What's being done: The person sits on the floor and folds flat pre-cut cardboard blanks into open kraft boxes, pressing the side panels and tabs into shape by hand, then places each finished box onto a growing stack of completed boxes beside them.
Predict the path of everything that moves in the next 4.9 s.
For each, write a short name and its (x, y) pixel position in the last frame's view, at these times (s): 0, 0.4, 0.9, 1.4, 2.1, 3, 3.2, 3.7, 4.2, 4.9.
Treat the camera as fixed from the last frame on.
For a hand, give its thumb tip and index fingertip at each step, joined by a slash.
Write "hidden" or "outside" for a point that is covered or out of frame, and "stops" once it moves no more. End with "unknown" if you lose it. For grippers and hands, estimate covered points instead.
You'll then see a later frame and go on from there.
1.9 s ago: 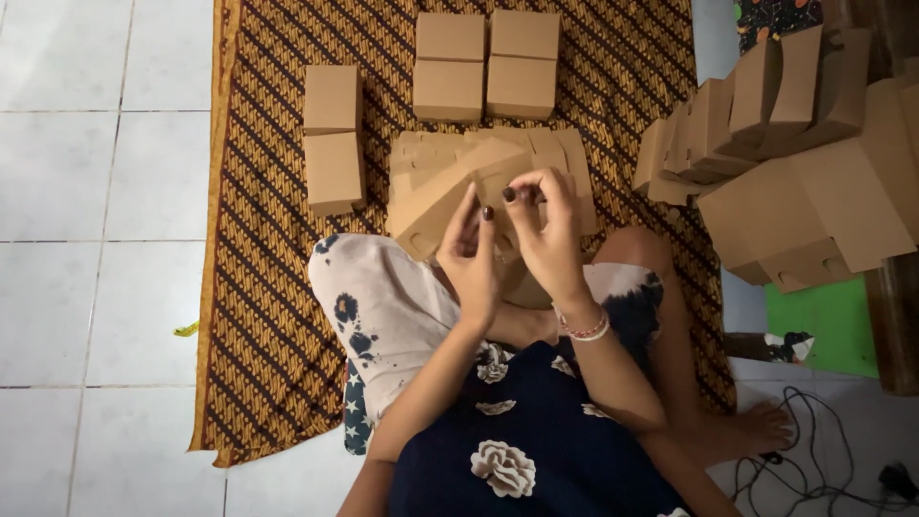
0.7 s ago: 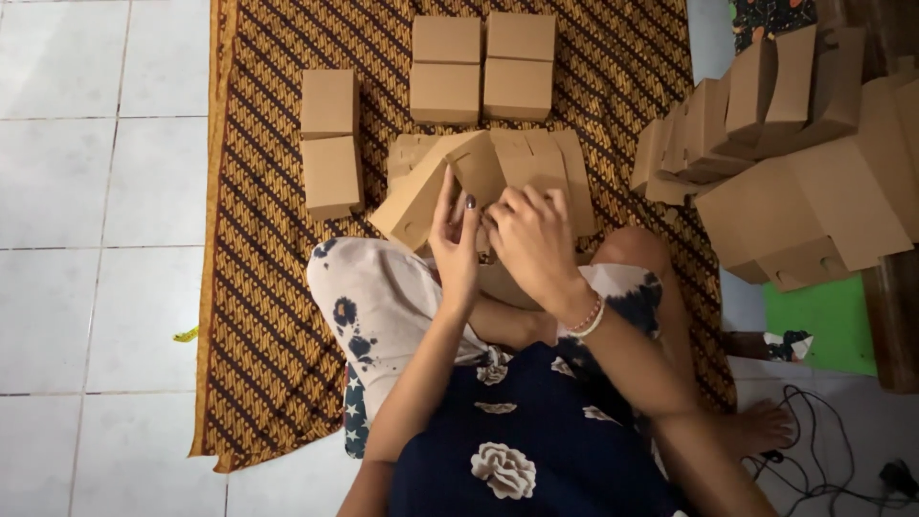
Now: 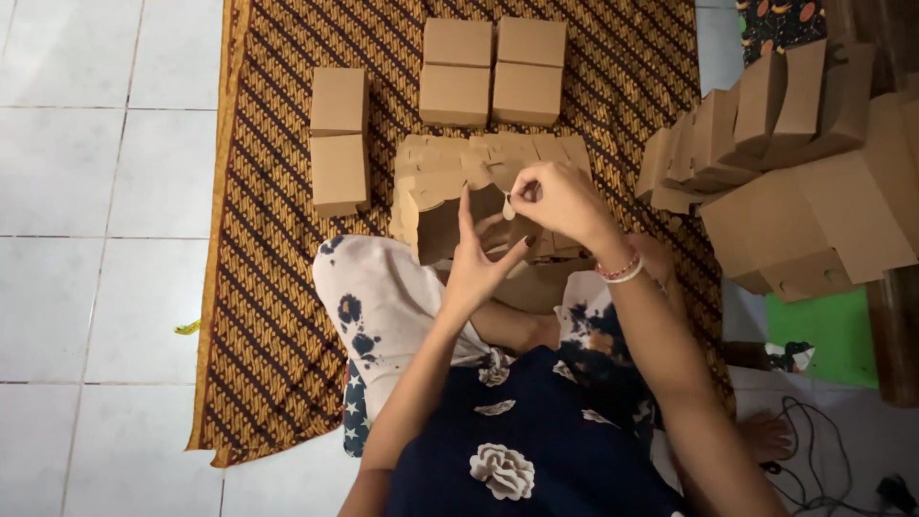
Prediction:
kraft cardboard box with hinged lid: (471, 218) (482, 206) (489, 205) (481, 216) (477, 214) (477, 212) (477, 212) (476, 212) (477, 211) (477, 202)
left hand: (530, 243)/(466, 190) (525, 239)/(507, 222) (532, 245)/(530, 229) (510, 218)/(512, 208) (497, 215)/(497, 204) (497, 212)/(502, 200) (499, 213)/(500, 202) (501, 217)/(502, 206) (500, 219)/(503, 208) (495, 213)/(498, 199)
right hand: (512, 201)/(519, 202) (527, 193)/(528, 195) (539, 193)/(539, 192) (537, 198)/(536, 193) (529, 207)/(528, 203) (523, 196)/(527, 195) (525, 203)/(530, 200) (529, 204)/(534, 200) (529, 205)/(535, 198) (523, 204)/(524, 202)

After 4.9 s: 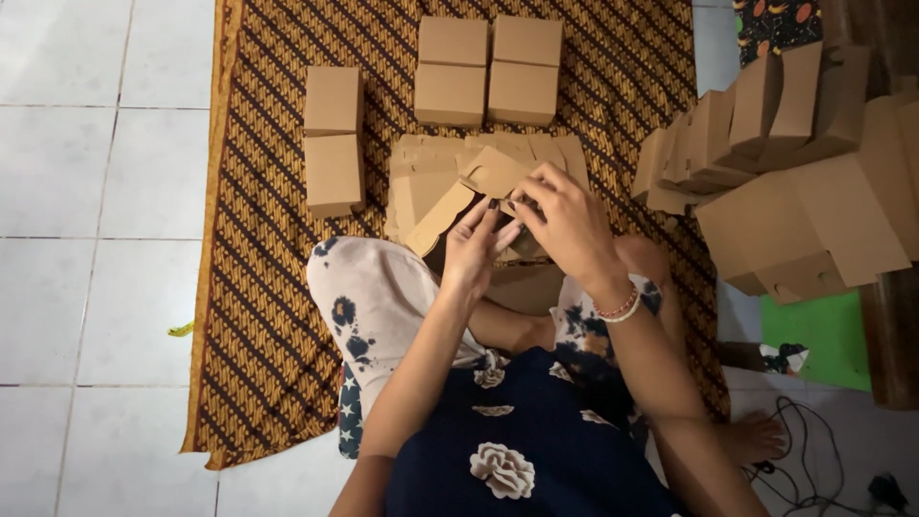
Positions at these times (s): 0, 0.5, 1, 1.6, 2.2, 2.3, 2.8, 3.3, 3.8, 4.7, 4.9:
kraft cardboard box with hinged lid: (474, 201) (477, 197) (485, 200) (495, 175) (527, 154) (528, 152) (512, 147) (510, 142) (532, 140) (510, 165) (505, 167)
left hand: (492, 212)/(494, 197) (480, 202)/(482, 192) (519, 228)/(506, 209) (516, 246)/(526, 236) (525, 250)/(537, 221) (527, 252)/(540, 223) (549, 225)/(531, 207) (536, 215)/(533, 214) (434, 195)/(404, 177) (428, 199)/(460, 196) (426, 200)/(460, 200)
right hand: (520, 202)/(521, 200) (514, 212)/(523, 214) (532, 205)/(527, 174) (513, 211)/(526, 136) (575, 157)/(617, 92) (579, 141)/(617, 87) (565, 155)/(600, 108) (564, 164)/(605, 114) (617, 155)/(662, 135) (598, 173)/(610, 132) (594, 181)/(599, 143)

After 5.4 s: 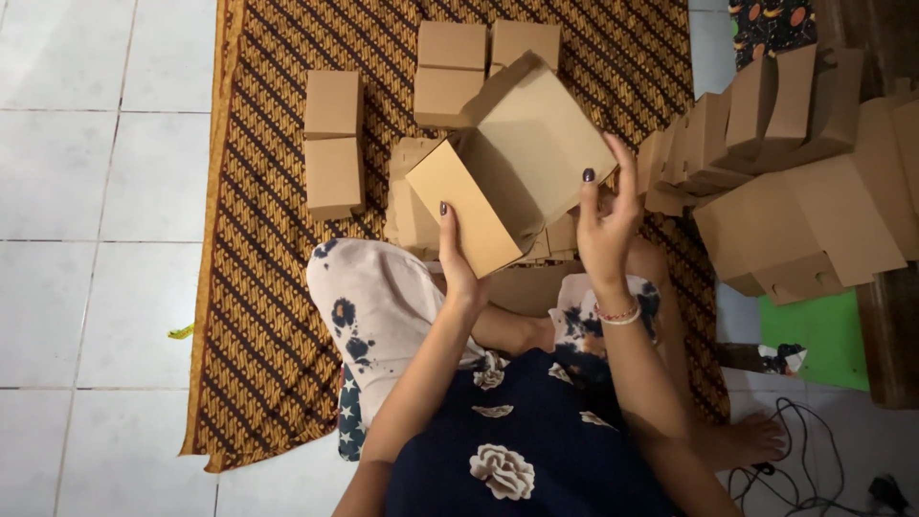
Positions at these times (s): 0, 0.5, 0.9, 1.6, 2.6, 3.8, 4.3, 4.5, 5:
kraft cardboard box with hinged lid: (510, 164) (500, 167) (491, 181) (483, 185) (515, 182) (524, 197) (495, 223) (492, 225) (499, 223)
left hand: (441, 203)/(467, 206) (447, 200)/(463, 196) (461, 195)/(443, 180) (445, 192)/(436, 182) (451, 198)/(439, 168) (431, 229)/(462, 205) (449, 222)/(431, 186) (438, 236)/(428, 194) (400, 250)/(377, 215)
right hand: (589, 175)/(606, 136) (574, 190)/(579, 156) (545, 222)/(534, 198) (550, 239)/(525, 208) (526, 248)/(583, 188) (556, 245)/(559, 211) (519, 274)/(520, 237) (538, 271)/(558, 227) (546, 228)/(557, 212)

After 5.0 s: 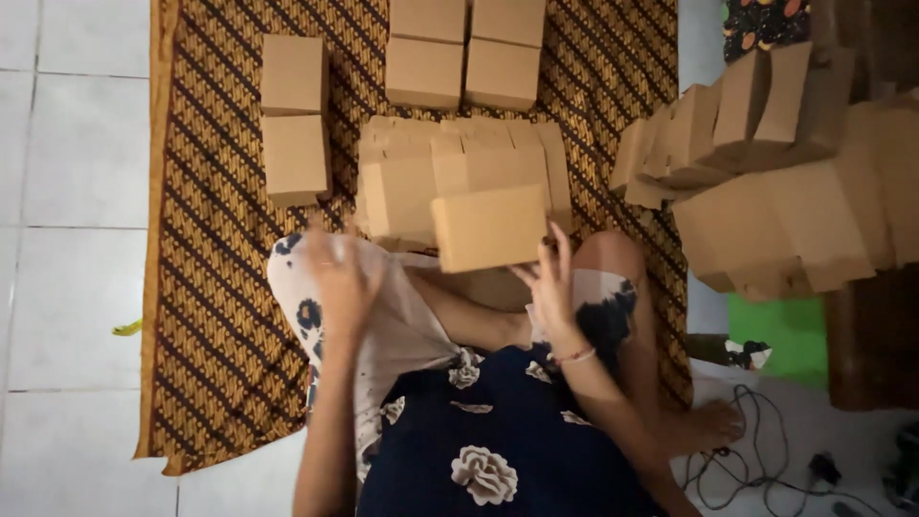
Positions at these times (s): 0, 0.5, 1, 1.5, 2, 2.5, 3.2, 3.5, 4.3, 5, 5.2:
kraft cardboard box with hinged lid: (491, 227) (555, 84) (534, 41) (527, 30) (523, 34) (517, 41) (506, 20) (503, 22) (501, 23) (529, 45) (529, 45)
pre-cut kraft cardboard blank: (465, 175) (465, 175) (465, 175) (465, 175) (465, 175) (465, 175) (465, 175) (465, 175) (465, 175) (465, 175) (461, 222)
left hand: (386, 255)/(362, 218) (315, 229)/(305, 223) (322, 217)/(312, 218) (324, 208)/(316, 210) (334, 208)/(318, 213) (334, 213)/(317, 217) (336, 226)/(319, 231) (338, 228)/(320, 231) (339, 221)/(325, 228) (323, 252)/(317, 254) (321, 271)/(316, 273)
right hand: (541, 238)/(552, 218) (593, 102)/(603, 103) (570, 46)/(577, 52) (573, 8)/(584, 22) outside/(551, 14) outside/(541, 17) outside (480, 28)/(470, 0) (471, 27)/outside (526, 237)/(548, 216) (526, 245)/(551, 229)

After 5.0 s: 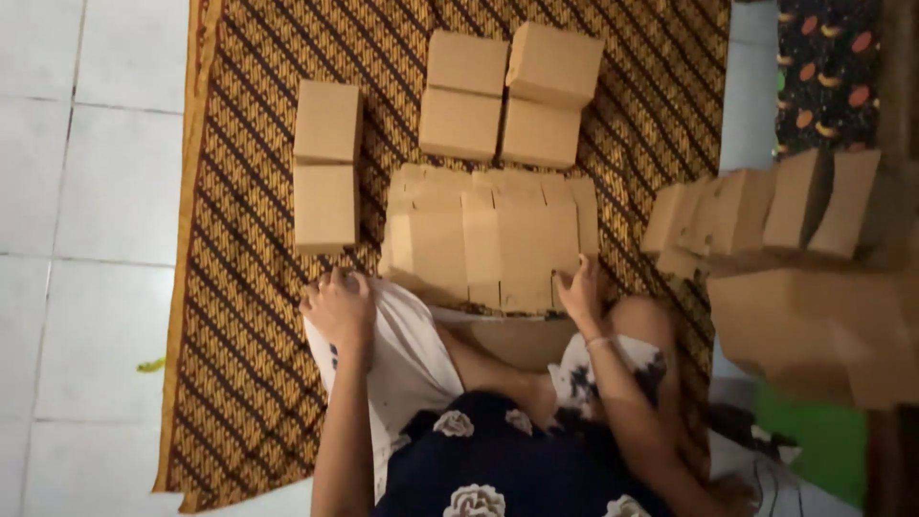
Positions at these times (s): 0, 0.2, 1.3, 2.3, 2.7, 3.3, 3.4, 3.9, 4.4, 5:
pre-cut kraft cardboard blank: (491, 240) (492, 255) (528, 273) (608, 454) (567, 494) (578, 482) (583, 481) (565, 457) (556, 453) (553, 448)
left hand: (354, 278)/(347, 277) (351, 297)/(345, 296) (527, 402)/(493, 347) (516, 495)/(555, 474) (526, 490)/(507, 474) (574, 514)/(564, 484) (574, 508)/(570, 483) (601, 493)/(607, 478) (599, 483)/(610, 472) (604, 481)/(603, 468)
right hand: (554, 271)/(579, 251) (553, 278)/(580, 263) (580, 381)/(585, 360) (639, 453)/(648, 446) (663, 476)/(649, 470) (675, 488)/(658, 477) (685, 499)/(670, 483) (666, 501)/(660, 502) (653, 489)/(649, 489) (638, 476)/(635, 475)

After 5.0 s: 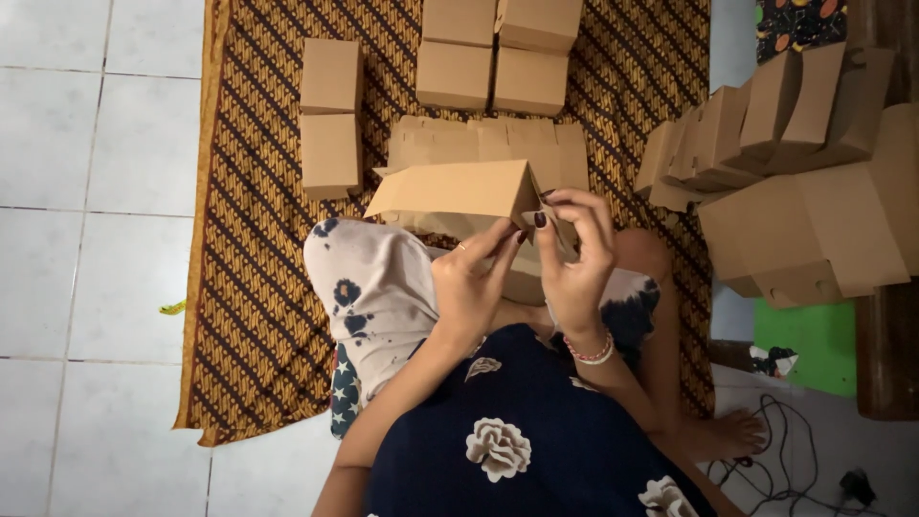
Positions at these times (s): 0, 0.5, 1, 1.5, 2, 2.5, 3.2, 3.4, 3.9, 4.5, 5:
pre-cut kraft cardboard blank: (467, 204) (458, 202) (459, 196) (458, 198) (479, 205) (522, 192) (485, 202) (488, 198) (482, 202) (473, 228) (456, 235)
left hand: (518, 239)/(512, 218) (514, 238)/(507, 215) (514, 237)/(506, 208) (517, 240)/(507, 204) (480, 235)/(497, 212) (448, 213)/(466, 204) (533, 283)/(516, 266) (528, 286)/(512, 268) (527, 290)/(523, 268) (538, 256)/(516, 249) (523, 248)/(520, 261)
right hand: (538, 208)/(539, 216) (528, 212)/(530, 214) (532, 208)/(535, 213) (521, 213)/(520, 212) (577, 193)/(572, 197) (632, 189)/(633, 198) (617, 255)/(625, 212) (529, 311)/(555, 270) (539, 260)/(540, 267) (548, 225)/(553, 227) (535, 231)/(539, 242)

